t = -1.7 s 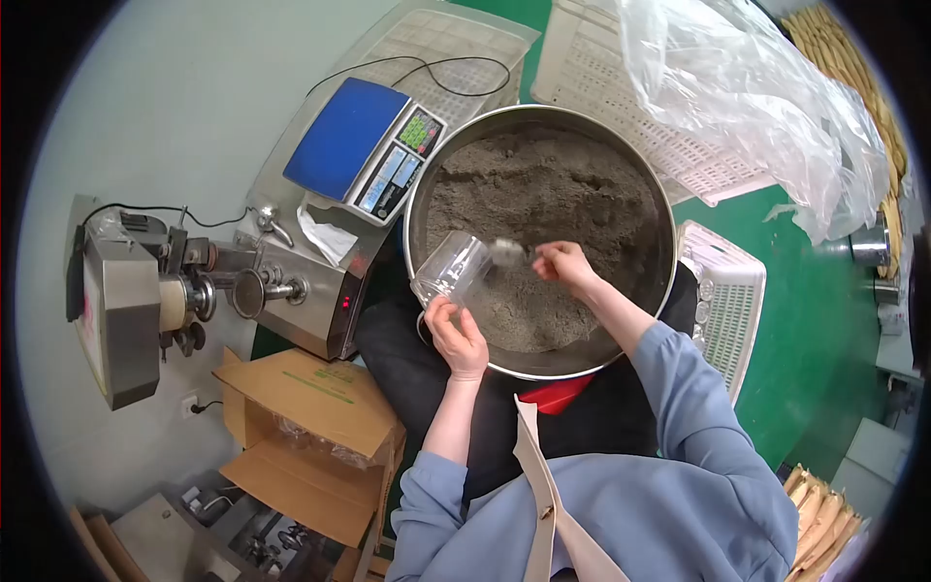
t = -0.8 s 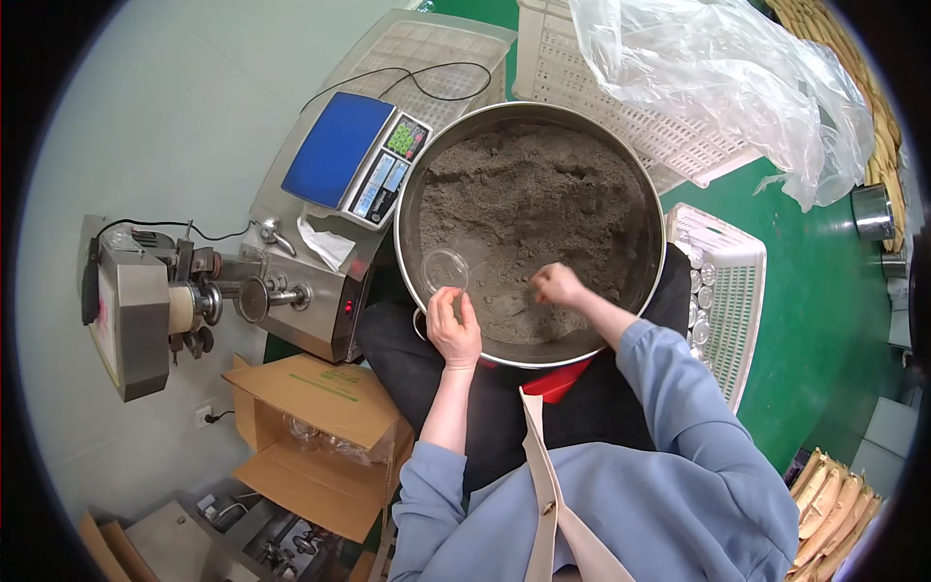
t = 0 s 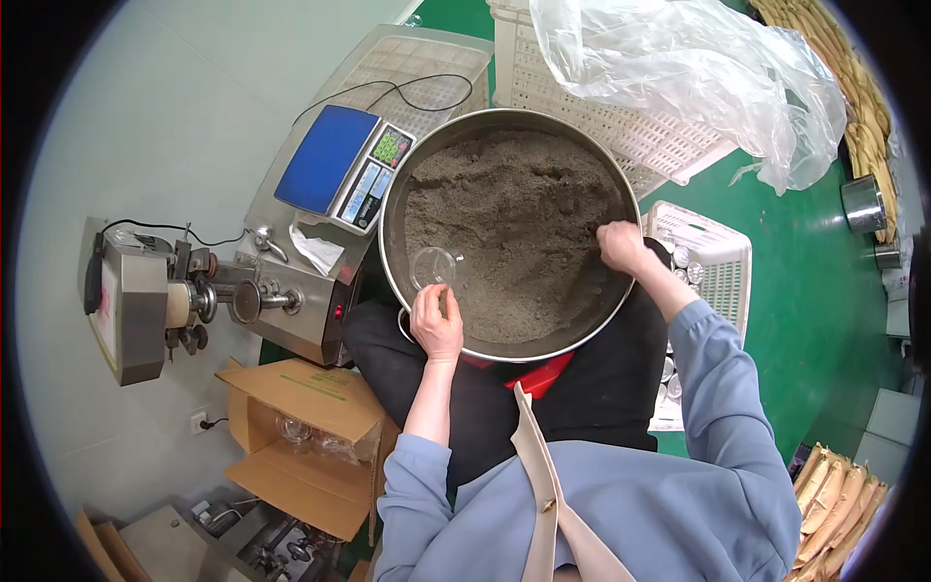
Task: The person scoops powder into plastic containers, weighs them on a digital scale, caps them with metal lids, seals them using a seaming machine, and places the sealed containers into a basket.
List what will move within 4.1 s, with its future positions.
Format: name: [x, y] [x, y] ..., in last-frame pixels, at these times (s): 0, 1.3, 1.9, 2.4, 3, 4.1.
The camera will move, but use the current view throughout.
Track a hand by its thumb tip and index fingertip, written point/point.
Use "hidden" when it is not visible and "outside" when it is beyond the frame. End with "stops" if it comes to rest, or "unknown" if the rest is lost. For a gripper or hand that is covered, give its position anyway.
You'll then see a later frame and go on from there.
clear plastic container: [433, 271] [478, 252] [495, 267] [498, 275] [454, 280] [492, 277]
metal scoop: [596, 250] [547, 299] [530, 252] [495, 270] [514, 275] [498, 270]
left hand: [448, 291]/[442, 290] [485, 277]/[484, 273] [498, 291]/[497, 290] [503, 296]/[501, 298] [467, 303]/[465, 300] [495, 303]/[492, 303]
right hand: [605, 243]/[607, 244] [547, 282]/[545, 290] [569, 219]/[562, 232] [517, 279]/[518, 270] [527, 262]/[527, 262] [524, 245]/[524, 254]

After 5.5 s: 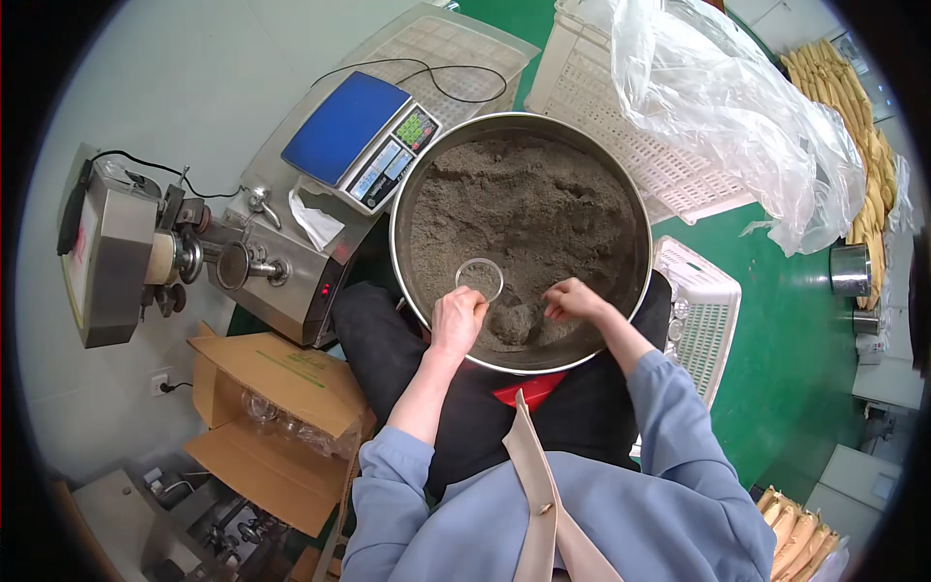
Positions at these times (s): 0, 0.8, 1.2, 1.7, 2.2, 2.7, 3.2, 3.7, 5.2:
clear plastic container: [479, 281] [504, 286] [502, 277] [497, 321] [501, 342] [484, 284] [341, 126] stops
metal scoop: [538, 311] [517, 281] [537, 262] [569, 280] [563, 289] stops
left hand: [486, 305]/[481, 304] [508, 314]/[505, 310] [505, 305]/[501, 302] [498, 352]/[494, 348] [499, 370]/[495, 368] [488, 314]/[482, 308] [351, 135]/[345, 135] [513, 296]/[481, 251] [526, 301]/[522, 306]
right hand: [548, 293]/[542, 300] [530, 268]/[538, 272] [571, 283]/[574, 278] [585, 286]/[587, 288] [579, 312]/[578, 284] [559, 336]/[564, 310] [559, 333]/[560, 317] [556, 335]/[556, 325] [584, 213]/[597, 193]

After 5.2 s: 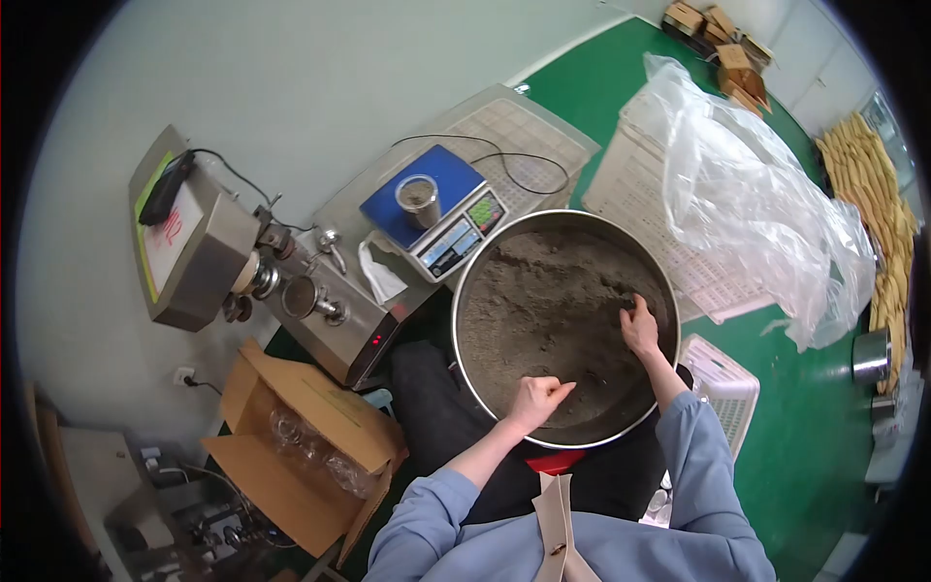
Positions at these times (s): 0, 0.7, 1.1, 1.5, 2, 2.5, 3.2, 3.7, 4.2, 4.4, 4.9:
clear plastic container: [419, 201] [419, 201] [417, 196] [449, 208] [582, 397] [580, 408] [571, 413] [581, 419] [583, 415] stops
left hand: [563, 382]/[558, 387] [477, 280]/[411, 262] [438, 203]/[370, 183] [472, 215]/[436, 188] [615, 414]/[593, 370] [612, 423]/[594, 383] [559, 381]/[559, 365] [609, 413]/[595, 395] [622, 435]/[617, 396] [618, 468]/[628, 423] [535, 438]/[533, 410]
right hand: [623, 310]/[636, 292] [583, 415]/[596, 384] [573, 419]/[581, 394] [568, 421]/[582, 392] [571, 416]/[611, 378] [576, 425]/[611, 394] [568, 443]/[603, 398] [573, 447]/[604, 401] [556, 460]/[584, 408] [554, 452]/[582, 406] [572, 436]/[609, 396]

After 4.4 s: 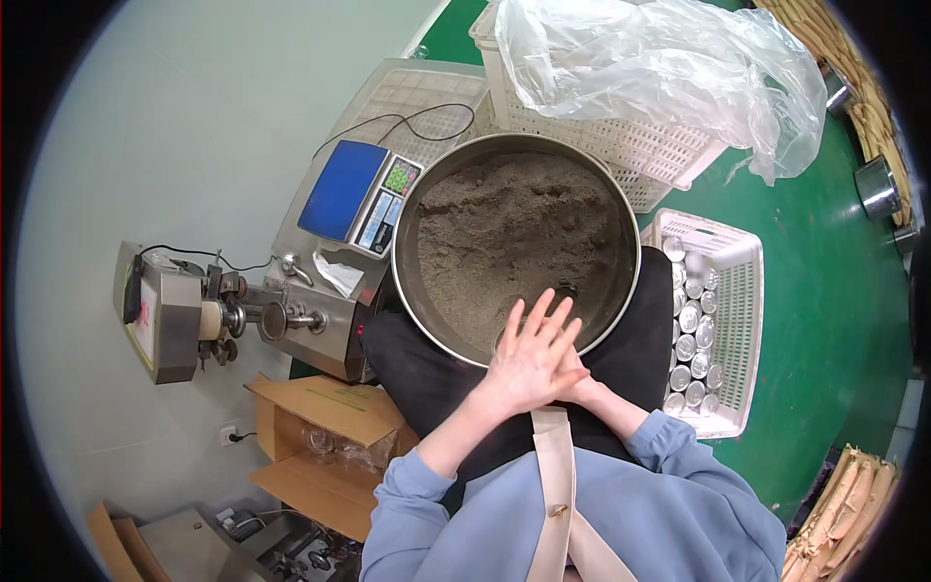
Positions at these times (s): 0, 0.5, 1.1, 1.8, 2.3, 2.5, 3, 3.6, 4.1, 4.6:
clear plastic container: [542, 328] [541, 324] [505, 361] [502, 359] [502, 359] [494, 362] stops
left hand: [582, 374]/[577, 322] [479, 367]/[462, 339] [475, 329]/[514, 318] [366, 456]/[362, 454] [385, 459]/[366, 452] [404, 460]/[382, 446] [373, 432]/[372, 436] [360, 455]/[367, 461] [395, 430]/[383, 430] [378, 436]/[374, 434]
right hand: [522, 376]/[532, 320] [530, 354]/[552, 300] [507, 384]/[519, 329] [513, 378]/[520, 328] [513, 380]/[520, 328] [509, 380]/[515, 331] [504, 384]/[509, 334] [504, 382]/[509, 335] [514, 383]/[521, 333] [509, 385]/[516, 334]

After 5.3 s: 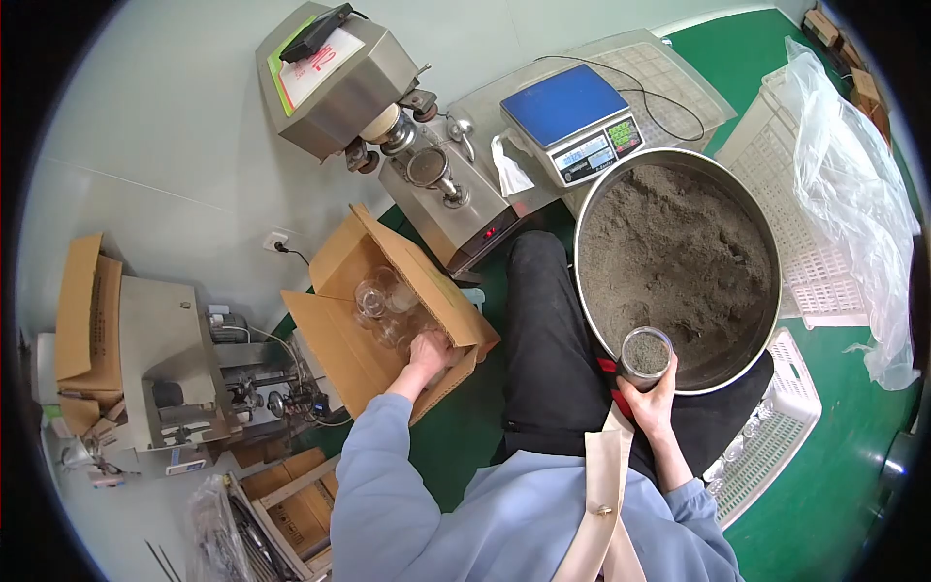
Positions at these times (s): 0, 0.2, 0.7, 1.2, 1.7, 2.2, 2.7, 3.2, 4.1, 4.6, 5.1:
clear plastic container: [644, 356] [645, 357] [645, 357] [646, 357] [642, 356] [638, 355] [634, 354] [633, 365] [638, 359] [665, 357] [701, 350]
metal pull-tab lid: hidden hidden hidden hidden hidden hidden [530, 329] [633, 357] [665, 271] [650, 268] [646, 267]
left hand: [454, 345]/[447, 339] [452, 343]/[445, 337] [450, 347]/[444, 340] [451, 347]/[442, 339] [454, 345]/[448, 337] [423, 349]/[423, 343] [503, 317]/[496, 300] [619, 346]/[613, 332] [598, 323]/[610, 329] [642, 269]/[635, 253] [631, 262]/[627, 251]

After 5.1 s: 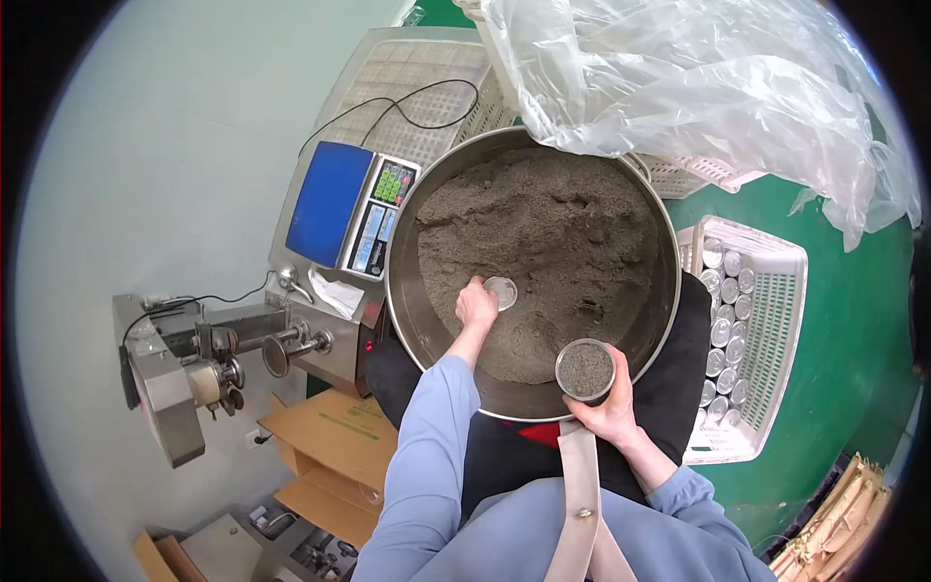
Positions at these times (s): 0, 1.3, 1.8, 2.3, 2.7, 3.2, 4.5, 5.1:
clear plastic container: [585, 371] [585, 364] [587, 374] [571, 394] [572, 396] [574, 398] [524, 427] [277, 389]
metal pull-tab lid: [499, 294] [518, 377] [552, 433] [564, 398] [568, 392] [570, 409] [515, 445] [262, 408]
left hand: [489, 291]/[481, 280] [486, 369]/[487, 367] [514, 413]/[516, 409] [537, 385]/[528, 374] [542, 391]/[532, 380] [532, 388]/[531, 395] [557, 454]/[478, 392] [294, 377]/[262, 388]
right hand: [573, 395]/[603, 345] [569, 395]/[606, 343] [562, 397]/[596, 349] [561, 412]/[589, 368] [563, 417]/[592, 373] [564, 418]/[592, 371] [519, 440]/[532, 398] [537, 421]/[530, 387]

